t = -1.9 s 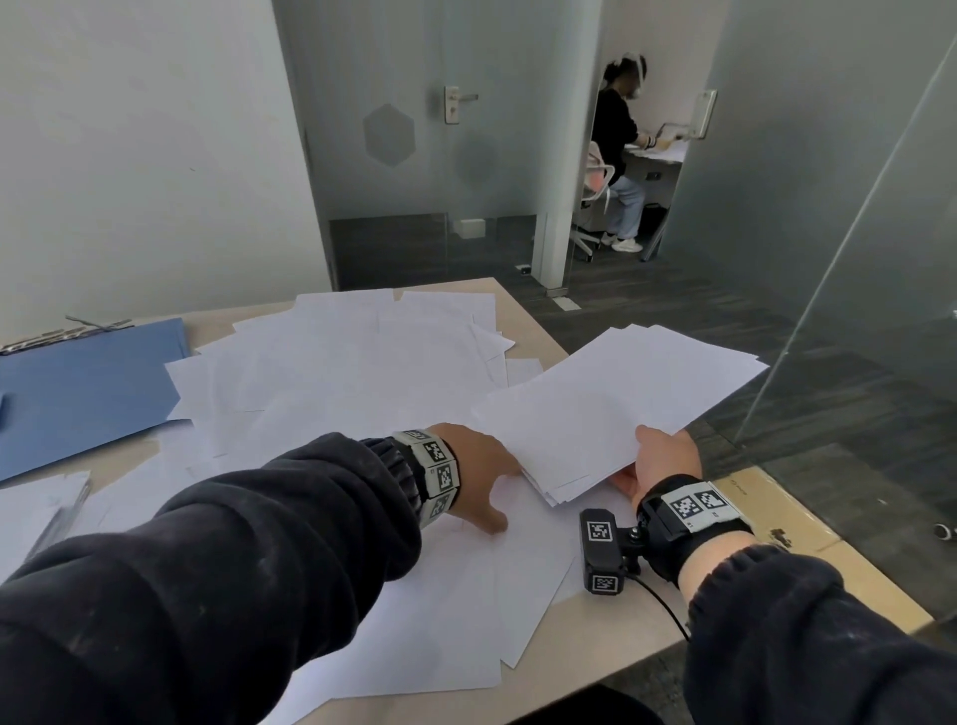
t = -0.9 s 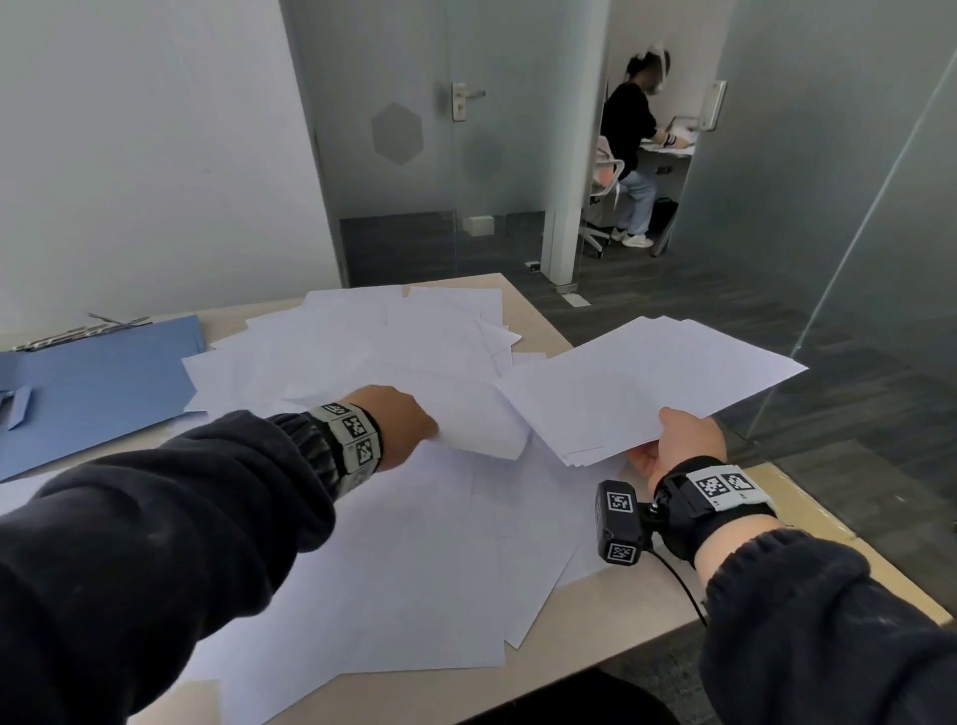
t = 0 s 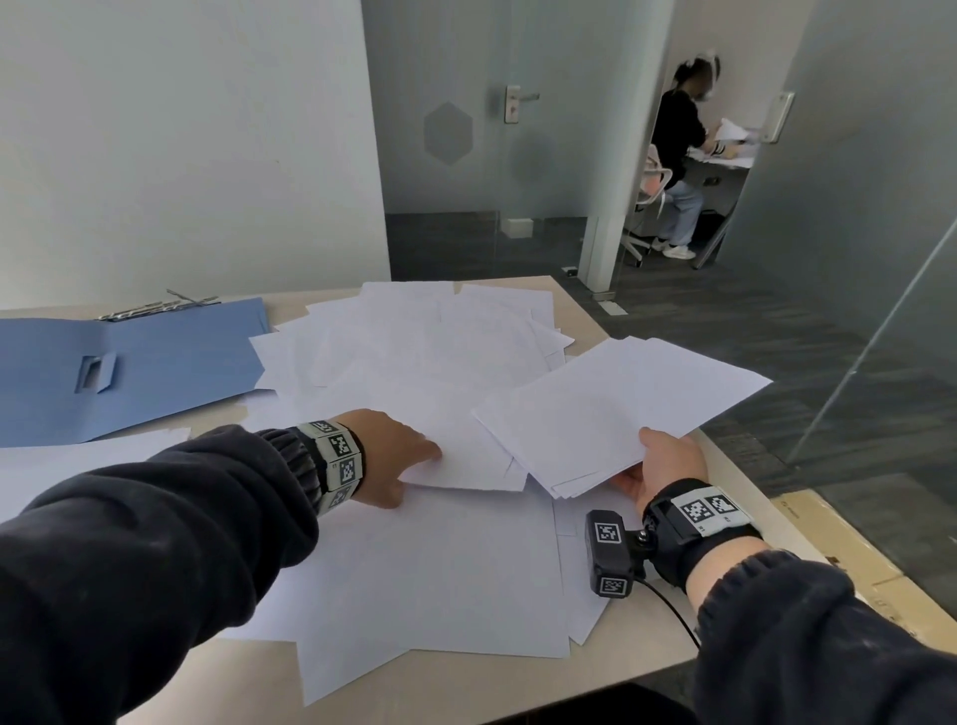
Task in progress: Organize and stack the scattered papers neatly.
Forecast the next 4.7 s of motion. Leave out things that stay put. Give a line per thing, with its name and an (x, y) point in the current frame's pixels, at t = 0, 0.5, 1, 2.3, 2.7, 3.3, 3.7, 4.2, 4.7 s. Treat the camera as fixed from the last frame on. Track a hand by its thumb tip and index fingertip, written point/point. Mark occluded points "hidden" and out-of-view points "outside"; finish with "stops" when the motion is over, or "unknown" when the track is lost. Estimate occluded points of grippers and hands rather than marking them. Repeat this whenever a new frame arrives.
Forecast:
stack of white paper: (618, 410) (634, 402) (625, 402) (678, 403) (636, 404) (537, 442) (478, 506) (469, 492) (440, 340)
few loose white sheets: (441, 437) (439, 483) (436, 545) (433, 516) (416, 493) (394, 299) hidden hidden hidden
right hand: (634, 437)/(638, 423) (652, 434)/(649, 429) (643, 447)/(641, 431) (689, 454)/(696, 452) (654, 453)/(664, 443) (580, 455)/(577, 452) (538, 492)/(522, 480) (478, 495)/(475, 477) (474, 365)/(478, 348)

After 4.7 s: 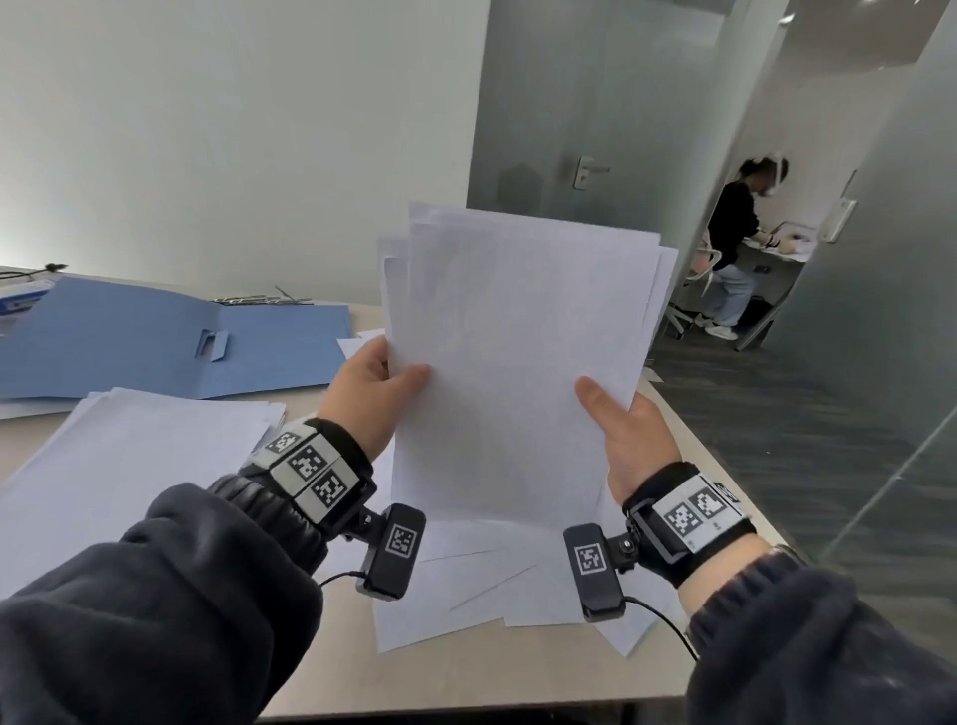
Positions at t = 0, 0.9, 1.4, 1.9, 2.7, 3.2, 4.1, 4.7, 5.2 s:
stack of white paper: (516, 366) (510, 409) (228, 466) (135, 489) stops
bundle of white paper: hidden hidden hidden hidden (424, 376) (424, 376) (424, 376) (393, 371) (391, 374)
left hand: (423, 369)/(427, 351) (413, 453)/(429, 426) (59, 499)/(82, 447) outside (426, 419)/(431, 406) (408, 418)/(417, 410) stops
right hand: (577, 382)/(567, 373) (543, 443)/(541, 435) (306, 480)/(305, 489) (226, 490)/(226, 503) (526, 427)/(516, 433) (475, 411)/(502, 395) (494, 362)/(500, 367) (379, 392)/(410, 376) (395, 380)/(409, 371)

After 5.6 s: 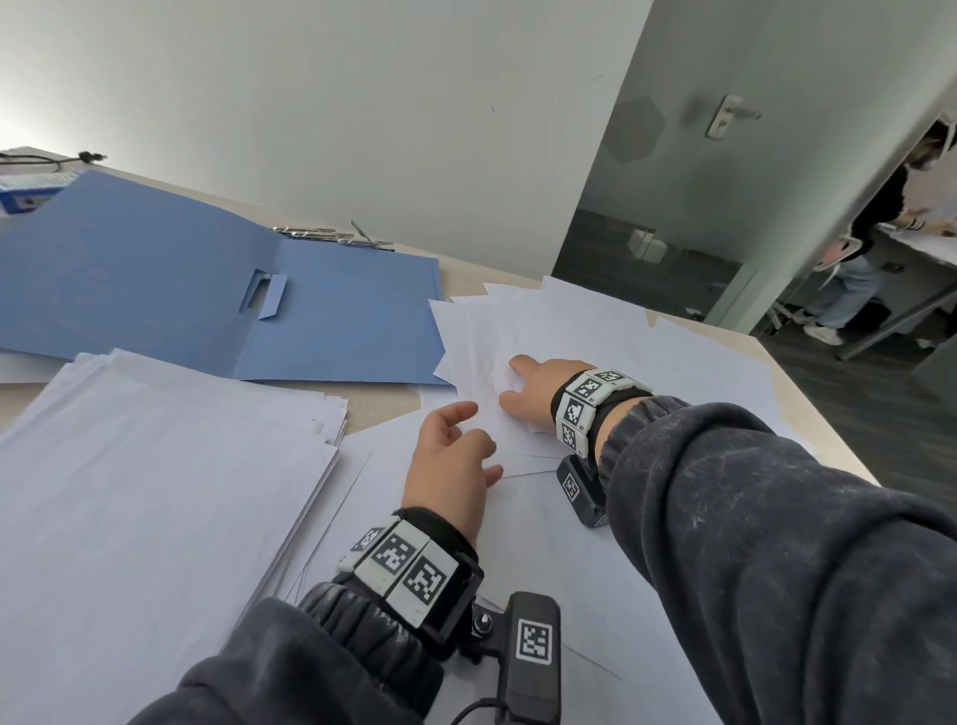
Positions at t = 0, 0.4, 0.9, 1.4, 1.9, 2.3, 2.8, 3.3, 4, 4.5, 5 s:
bundle of white paper: (501, 381) (500, 383) (485, 371) (505, 380) (551, 503) (611, 545) (621, 549) (623, 608) (607, 629) (595, 596) (593, 510)
left hand: (482, 443)/(482, 406) (472, 430)/(473, 393) (503, 478)/(533, 444) (497, 429)/(507, 416) (562, 519)/(550, 520) (540, 593)/(541, 558) (508, 601)/(516, 547) (494, 541)/(485, 540) (485, 561)/(488, 561) (522, 572)/(504, 561) (517, 502)/(527, 473)
right hand: (506, 392)/(522, 369) (499, 391)/(517, 362) (498, 409)/(506, 363) (554, 392)/(556, 404) (600, 572)/(596, 576) (595, 687)/(571, 621) (774, 527)/(746, 550) (759, 557)/(733, 554) (688, 638)/(678, 613) (679, 576)/(679, 591) (748, 467)/(753, 474)

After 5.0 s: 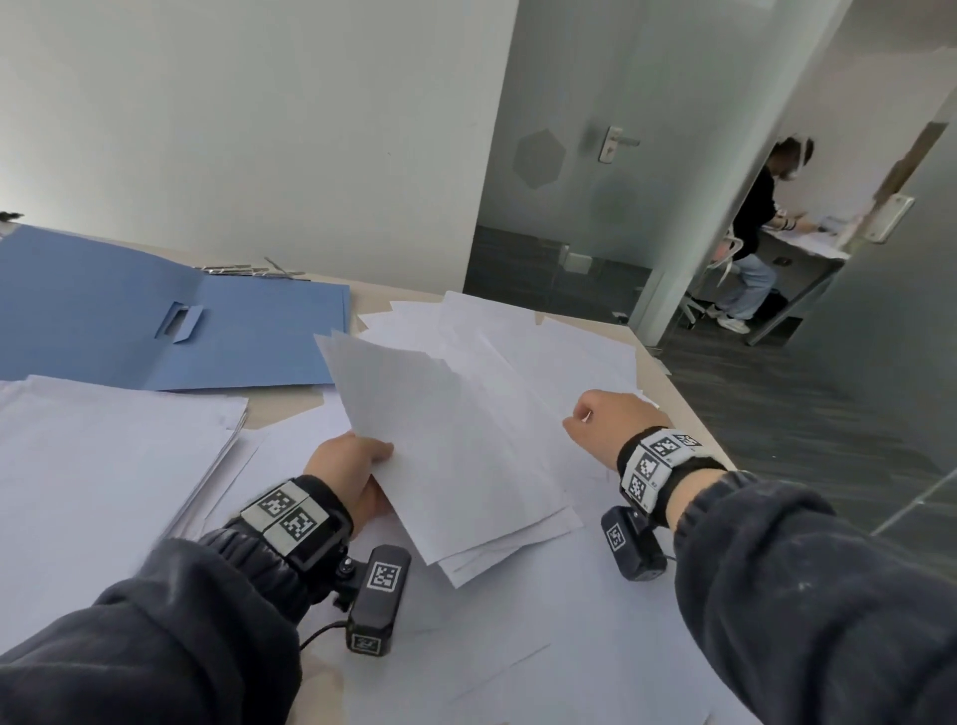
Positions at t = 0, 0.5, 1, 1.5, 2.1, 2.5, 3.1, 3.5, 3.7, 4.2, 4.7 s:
bundle of white paper: (446, 456) (450, 446) (458, 452) (388, 453) (387, 466) (389, 466) (385, 467) (368, 479) (381, 458) (455, 450) (544, 439)
white paper sheet: (531, 374) (521, 366) (507, 353) (528, 358) (501, 385) (497, 384) (526, 365) (403, 436) hidden hidden hidden
left hand: (388, 458)/(398, 437) (415, 452)/(425, 425) (414, 453)/(424, 424) (336, 466)/(337, 449) (337, 486)/(348, 460) (339, 487)/(350, 456) (332, 484)/(340, 462) (370, 430)/(376, 425) (375, 484)/(375, 453) (388, 498)/(404, 460) (497, 447)/(479, 408)
right hand: (570, 416)/(579, 422) (547, 402)/(565, 400) (568, 398)/(570, 395) (593, 405)/(580, 410) (531, 456)/(528, 427) (531, 444)/(523, 417) (567, 415)/(573, 416) (422, 484)/(447, 488) (371, 530)/(392, 516) (527, 456)/(546, 445) (597, 462)/(593, 428)

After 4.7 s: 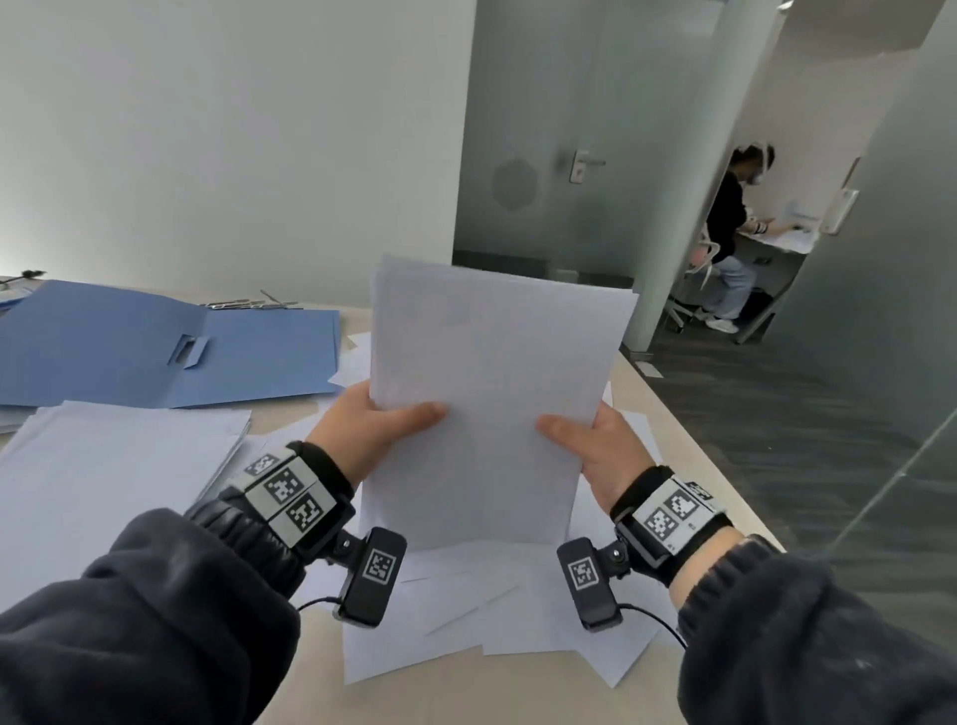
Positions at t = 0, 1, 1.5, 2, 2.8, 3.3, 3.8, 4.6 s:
bundle of white paper: (490, 407) (708, 473) (719, 482) (730, 487) (717, 487) (699, 490) (683, 492) (681, 491)
few loose white sheets: hidden (575, 555) (575, 555) (566, 573) (563, 525) (560, 542) (509, 504) (520, 510)
left hand: (446, 410)/(437, 387) (527, 597)/(526, 484) (531, 592)/(515, 507) (478, 539)/(530, 536) (510, 495)/(462, 484) (548, 514)/(517, 462) (454, 467)/(414, 425) (478, 470)/(440, 438)
right hand: (536, 422)/(536, 399) (714, 512)/(713, 510) (723, 518)/(724, 513) (726, 516)/(730, 519) (720, 515)/(723, 516) (709, 519)/(714, 515) stops

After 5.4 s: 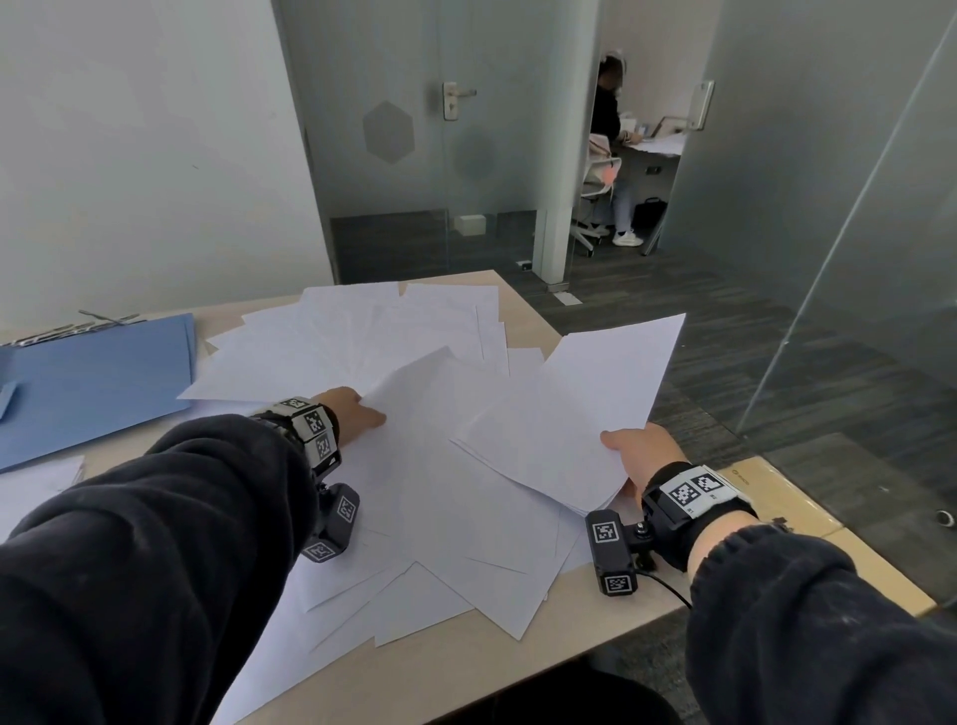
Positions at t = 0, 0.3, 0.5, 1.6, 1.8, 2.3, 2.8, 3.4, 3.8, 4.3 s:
bundle of white paper: (576, 414) (590, 408) (587, 409) (531, 431) (444, 465) (367, 412) (308, 372) (323, 379) (336, 369) (340, 386)
few loose white sheets: (434, 456) (435, 462) (436, 466) (395, 456) (342, 430) hidden hidden hidden hidden hidden
right hand: (600, 438)/(600, 438) (604, 436)/(610, 436) (602, 436)/(609, 433) (563, 454)/(557, 444) (490, 470)/(484, 461) (447, 410)/(477, 394) (374, 376)/(379, 347) (382, 381)/(390, 346) (381, 395)/(383, 383) (387, 413)/(387, 400)

